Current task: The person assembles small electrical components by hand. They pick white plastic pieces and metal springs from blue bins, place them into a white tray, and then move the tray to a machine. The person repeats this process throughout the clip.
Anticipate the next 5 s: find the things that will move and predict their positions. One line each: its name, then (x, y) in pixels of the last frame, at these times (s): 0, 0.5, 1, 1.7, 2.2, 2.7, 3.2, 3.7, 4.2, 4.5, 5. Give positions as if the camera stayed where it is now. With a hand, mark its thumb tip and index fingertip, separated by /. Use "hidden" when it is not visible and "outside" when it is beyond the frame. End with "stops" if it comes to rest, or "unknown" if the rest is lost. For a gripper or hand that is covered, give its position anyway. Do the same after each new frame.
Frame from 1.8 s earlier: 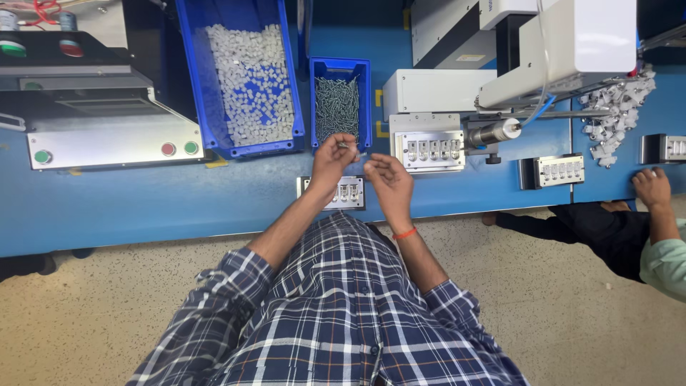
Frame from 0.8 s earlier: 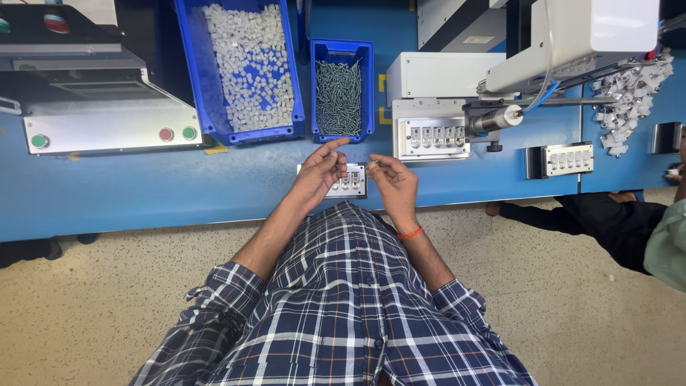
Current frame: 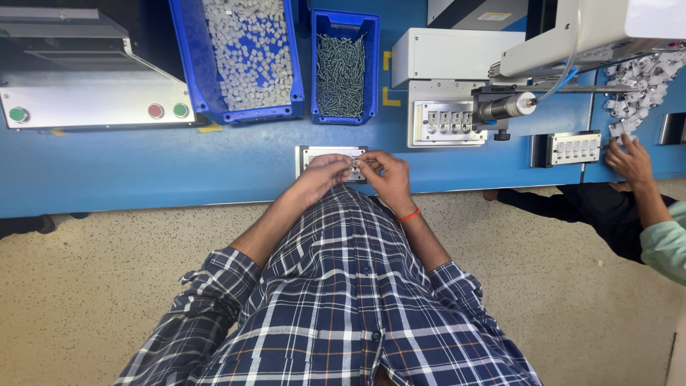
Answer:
bunch of metal springs: (345, 166) (325, 167) (342, 168) (325, 170) (331, 169) (331, 171) (317, 169) (313, 168) (326, 165) hidden hidden
left hand: (350, 162)/(352, 162) (329, 160)/(332, 160) (348, 173)/(349, 174) (321, 168)/(330, 162) (330, 163)/(332, 162) (334, 161)/(339, 163) (309, 169)/(316, 161) (310, 165)/(318, 157) (318, 163)/(329, 161) (296, 165)/(300, 165) (289, 156)/(308, 159)
right hand: (360, 164)/(362, 158) (359, 164)/(360, 159) (353, 169)/(351, 163) (348, 165)/(349, 162) (334, 179)/(337, 164) (339, 170)/(339, 164) (338, 164)/(339, 161) (337, 160)/(341, 154) (332, 172)/(332, 163) (331, 166)/(331, 161) (328, 166)/(331, 159)

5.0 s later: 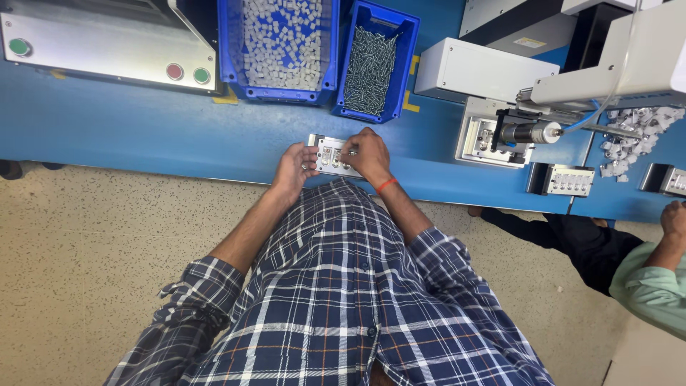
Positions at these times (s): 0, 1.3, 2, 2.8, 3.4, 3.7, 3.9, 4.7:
handful of white plastic pieces: hidden hidden hidden (284, 38) (329, 121) (358, 156) (357, 161) (335, 161)
left hand: (302, 143)/(319, 149) (293, 122)/(291, 111) (309, 63)/(304, 53) (289, 26)/(297, 40) (335, 117)/(330, 139) (362, 155)/(354, 172) (361, 154)/(357, 175) (340, 150)/(348, 169)
right hand: (340, 159)/(344, 152) (328, 155)/(332, 149) (355, 180)/(366, 175) (365, 173)/(372, 167) (366, 159)/(367, 136) (365, 163)/(361, 149) (367, 166)/(364, 158) (369, 160)/(369, 155)

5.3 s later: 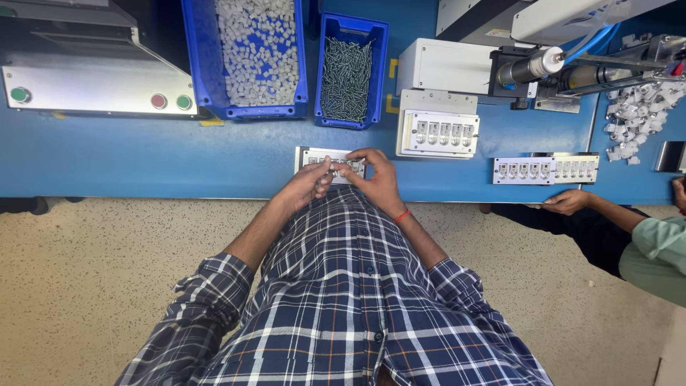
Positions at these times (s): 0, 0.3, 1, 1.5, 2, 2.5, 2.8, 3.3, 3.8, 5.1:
handful of white plastic pieces: (327, 172) (332, 177) (317, 180) (317, 179) (314, 174) (306, 176) (309, 169) (309, 163) (299, 169) hidden
left hand: (328, 158)/(345, 169) (337, 160)/(348, 173) (319, 168)/(331, 169) (324, 168)/(330, 166) (318, 165)/(327, 162) (308, 160)/(316, 160) (314, 159)/(321, 157) (320, 162)/(323, 157) (295, 159)/(302, 155) (292, 136)/(305, 144)
right hand: (344, 172)/(351, 158) (348, 167)/(349, 159) (346, 164)/(348, 160) (338, 167)/(337, 154) (339, 166)/(339, 160) (334, 164)/(337, 159) (334, 157)/(333, 149) (333, 167)/(329, 157) (329, 167)/(327, 160) (324, 153)/(322, 146)

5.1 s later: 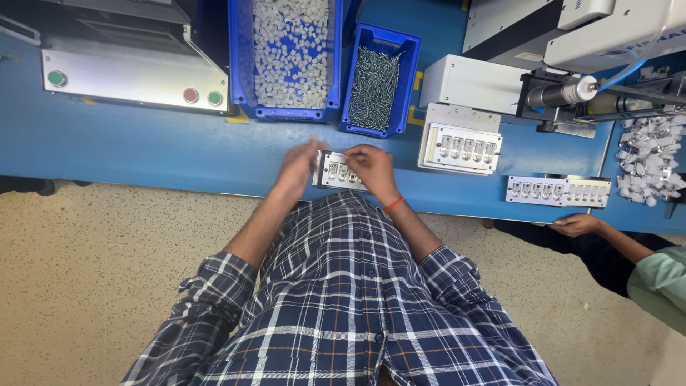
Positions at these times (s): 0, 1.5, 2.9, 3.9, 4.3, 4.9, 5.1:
white five-slot tray: (349, 173) (349, 173) (354, 173) (353, 170) (354, 168) (373, 191) (455, 198)
left hand: (315, 139)/(327, 147) (331, 180)/(331, 161) (346, 155)/(350, 154) (56, 131)/(59, 119) outside/(30, 114) (305, 152)/(303, 159) (334, 156)/(330, 159)
right hand: (346, 158)/(345, 151) (334, 166)/(334, 161) (370, 181)/(373, 167) (340, 175)/(340, 155) (349, 183)/(351, 151) (376, 205)/(376, 172) (457, 206)/(459, 188)

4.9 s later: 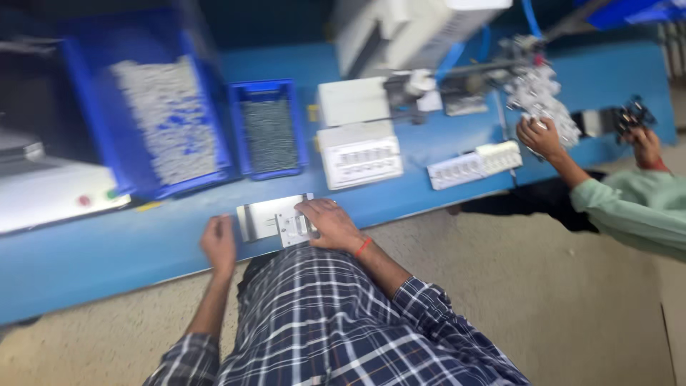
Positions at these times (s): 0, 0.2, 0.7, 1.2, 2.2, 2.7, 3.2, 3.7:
white five-slot tray: (308, 225) (387, 204) (482, 127) stops
white five-slot tray: (366, 162) (366, 162) (372, 159) (367, 158) (286, 219) (283, 216) (276, 217) (288, 214)
white five-slot tray: (456, 170) (456, 170) (456, 170) (457, 172) (366, 160) stops
left hand: (226, 214)/(228, 220) (253, 207)/(251, 212) (374, 180)/(369, 136) (368, 181)/(365, 141) (288, 242)/(282, 204) (285, 235)/(281, 200) (277, 232)/(277, 202) (317, 220)/(311, 206)
right hand: (312, 238)/(299, 208) (389, 211)/(384, 194) (486, 136)/(480, 108) (453, 155)/(453, 130) (368, 177)/(353, 144) (369, 183)/(372, 137) (415, 143)/(422, 123) (422, 12)/outside

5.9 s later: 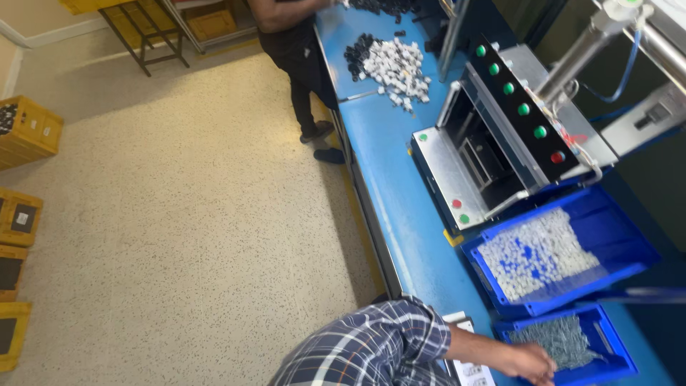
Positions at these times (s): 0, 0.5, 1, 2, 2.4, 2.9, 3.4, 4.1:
bunch of metal springs: hidden (539, 364) (538, 362) outside (489, 380) (470, 349) (463, 351) (470, 364)
left hand: (569, 382)/(582, 385) (557, 365)/(562, 365) (552, 363)/(553, 359) outside (490, 383)/(499, 382) (474, 355)/(481, 356) (464, 360)/(471, 355) (473, 362)/(480, 360)

